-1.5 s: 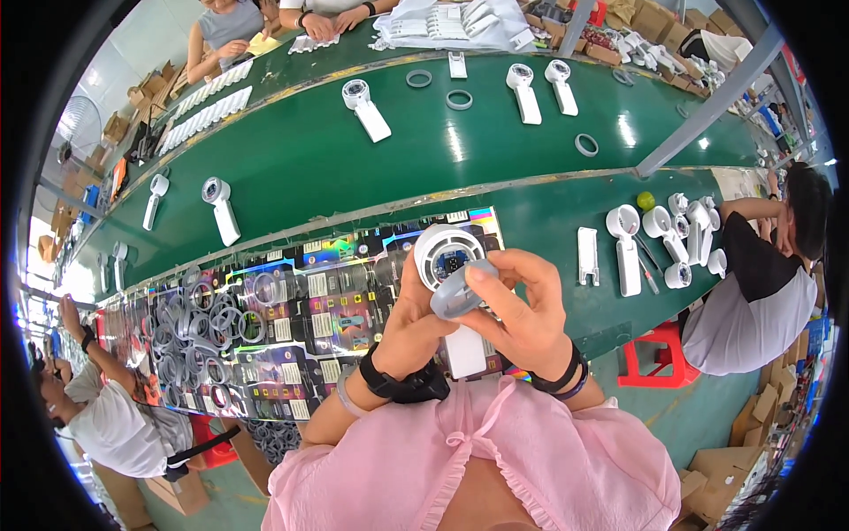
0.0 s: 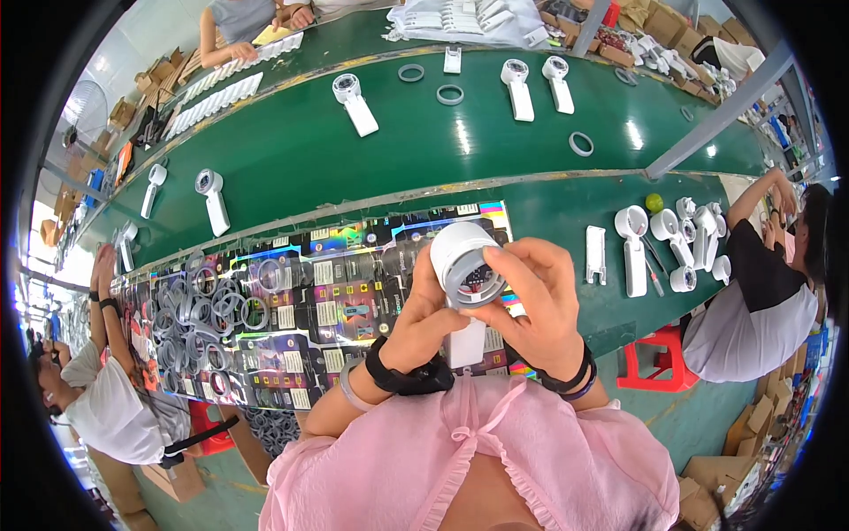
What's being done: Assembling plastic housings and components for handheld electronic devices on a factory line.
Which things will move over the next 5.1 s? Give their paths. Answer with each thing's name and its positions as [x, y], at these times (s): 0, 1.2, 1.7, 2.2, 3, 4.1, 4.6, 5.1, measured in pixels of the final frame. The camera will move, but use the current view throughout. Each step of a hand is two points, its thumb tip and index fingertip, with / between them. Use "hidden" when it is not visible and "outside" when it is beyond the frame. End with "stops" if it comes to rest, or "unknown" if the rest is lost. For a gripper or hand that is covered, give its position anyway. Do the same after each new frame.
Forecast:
white handheld fan body: [463, 292] [479, 282] [464, 288] [460, 297] [453, 299] [465, 314] stops
gray plastic ring: [476, 277] [503, 278] [483, 259] [464, 251] [466, 279] [468, 309] [468, 305] [472, 303]
left hand: [462, 319]/[454, 232] [507, 304]/[465, 251] [489, 279]/[459, 248] [439, 241]/[481, 267] [418, 261]/[459, 236] [416, 248]/[476, 250] [417, 247]/[479, 255] [420, 247]/[483, 253]
right hand: [472, 306]/[489, 252] [525, 220]/[467, 231] [497, 206]/[453, 235] [452, 221]/[438, 237] [488, 296]/[462, 266] [484, 323]/[473, 290] [479, 326]/[475, 286] [476, 324]/[482, 280]

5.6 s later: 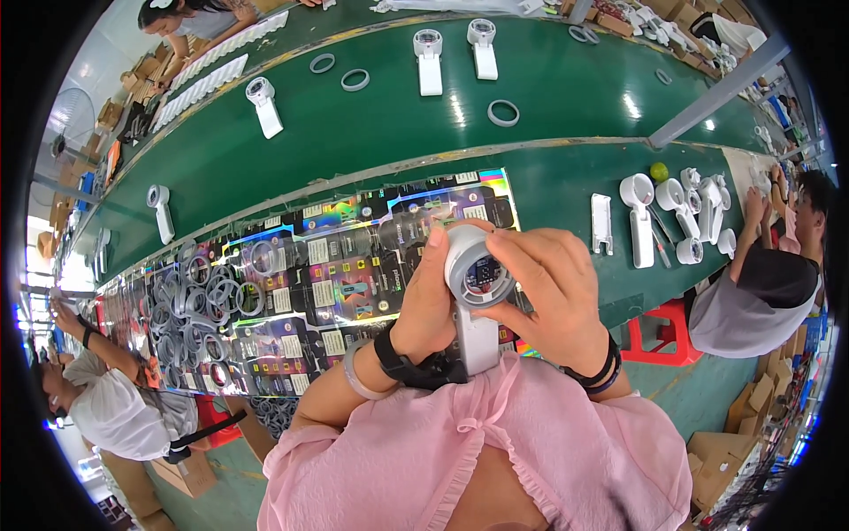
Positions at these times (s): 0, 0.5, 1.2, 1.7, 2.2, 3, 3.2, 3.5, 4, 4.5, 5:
white handheld fan body: [474, 296] [462, 294] [494, 291] [470, 266] [464, 262] [457, 213] [435, 241] [391, 238] [406, 268] [404, 247] [385, 258]
gray plastic ring: [483, 275] [479, 282] [518, 303] [478, 232] [474, 235] [489, 204] [463, 224] [426, 248] [455, 250] [445, 240] [436, 233]
left hand: [432, 223]/[490, 228] [503, 306]/[479, 233] [506, 317]/[464, 270] [467, 237]/[447, 223] [468, 240]/[431, 223] [475, 255]/[443, 193] [475, 251]/[453, 201] [431, 228]/[437, 211] [410, 219]/[438, 219] [422, 227]/[446, 219] [447, 271]/[462, 255]
right hand: [488, 308]/[496, 242] [490, 311]/[512, 240] [531, 251]/[481, 250] [473, 194]/[455, 216] [469, 198]/[446, 207] [501, 177]/[458, 185] [479, 198]/[444, 216] [454, 237]/[447, 200] [440, 244]/[434, 222] [426, 225]/[427, 218] [401, 240]/[398, 223]

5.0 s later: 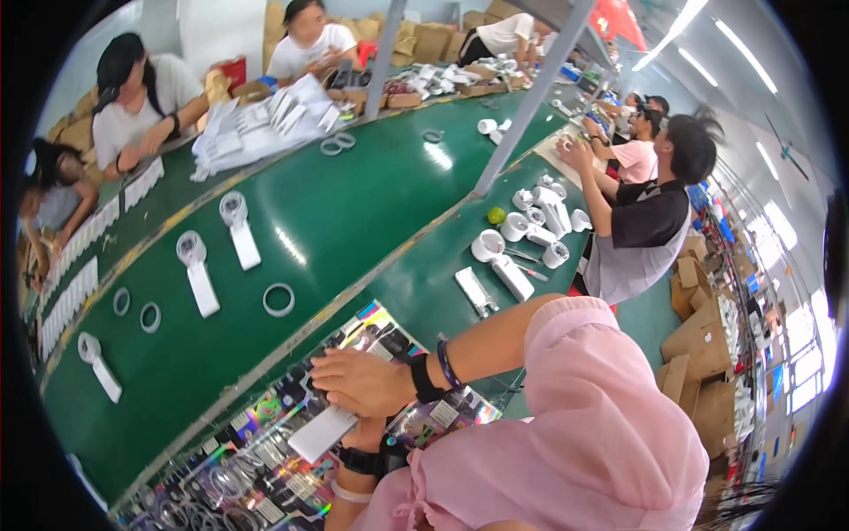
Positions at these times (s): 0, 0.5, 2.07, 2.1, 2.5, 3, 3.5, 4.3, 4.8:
white handheld fan body: [332, 422] [326, 408] [289, 243] [295, 239] [287, 258] stops
gray plastic ring: [376, 395] [351, 391] [274, 217] [279, 214] [274, 230] stops
white handheld fan body: [242, 243] [242, 243] [242, 243] [242, 243] [164, 277] [210, 337] [335, 422] [381, 419] [387, 413]
gray plastic ring: [279, 300] [279, 300] [279, 300] [279, 300] [247, 317] [312, 303] [400, 338] [426, 331] [384, 373]
left hand: [376, 398]/[381, 379] [333, 365]/[361, 348] [160, 331]/[161, 335] [155, 331]/[155, 338] [187, 282]/[167, 294] [225, 330]/[220, 313] [306, 411]/[298, 373] [385, 409]/[337, 366] [393, 404]/[335, 361]
right hand: [333, 400]/[320, 386] [396, 312]/[346, 326] [312, 245]/[324, 246] [310, 249]/[324, 247] [255, 325]/[242, 298] [331, 270]/[286, 294] [418, 299]/[363, 330] [437, 288]/[382, 336] [387, 406]/[384, 344]

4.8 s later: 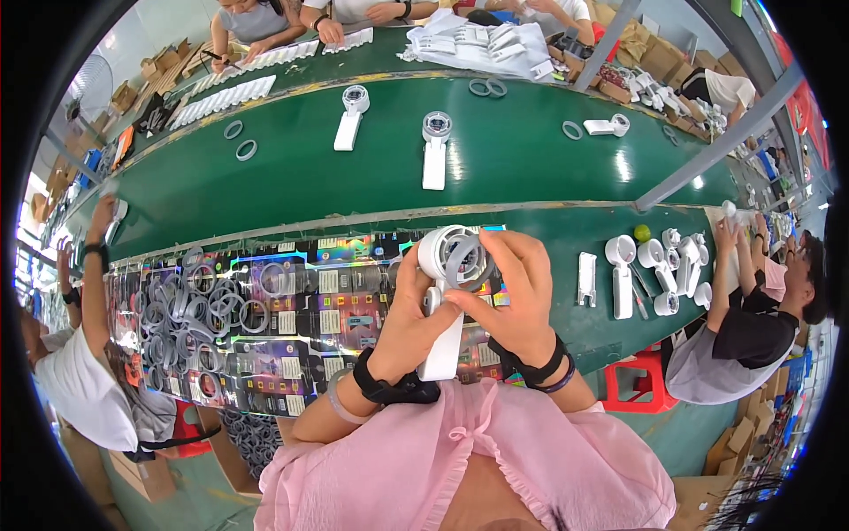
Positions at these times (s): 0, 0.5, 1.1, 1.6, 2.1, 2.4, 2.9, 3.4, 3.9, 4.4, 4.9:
white handheld fan body: [446, 303] [446, 301] [445, 311] [466, 291] [459, 283] [459, 309] [452, 308] [445, 300] [438, 305] [443, 311] [434, 306]
gray plastic ring: [470, 262] [473, 267] [471, 273] [483, 301] [477, 282] [471, 272] [462, 255] [459, 263] [489, 252] [492, 257] [456, 271]
left hand: [455, 301]/[436, 238] [459, 313]/[435, 236] [465, 294]/[446, 257] [482, 318]/[452, 259] [473, 302]/[452, 259] [480, 306]/[462, 267] [424, 245]/[461, 254] [434, 253]/[467, 268] [426, 254]/[460, 272] [432, 256]/[464, 280] [425, 253]/[461, 280]
right hand: [450, 294]/[486, 236] [450, 298]/[489, 238] [458, 297]/[474, 245] [503, 248]/[472, 253] [482, 248]/[467, 254] [465, 270]/[463, 256] [456, 281]/[454, 231] [462, 264]/[451, 241] [506, 232]/[467, 231] [507, 241]/[471, 235] [450, 286]/[445, 247]

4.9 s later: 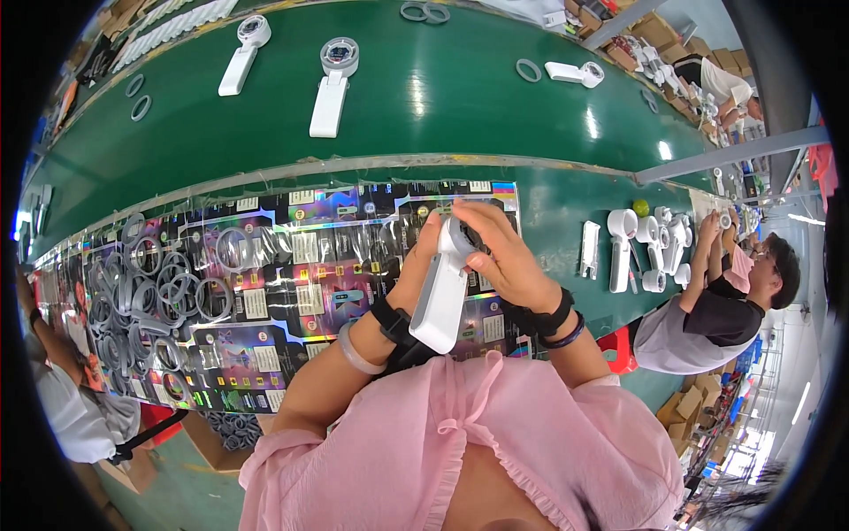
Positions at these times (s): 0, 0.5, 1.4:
white handheld fan body: [444, 283] [441, 288] [464, 297]
left hand: [426, 213]/[469, 247] [431, 216]/[473, 253] [445, 229]/[471, 241]

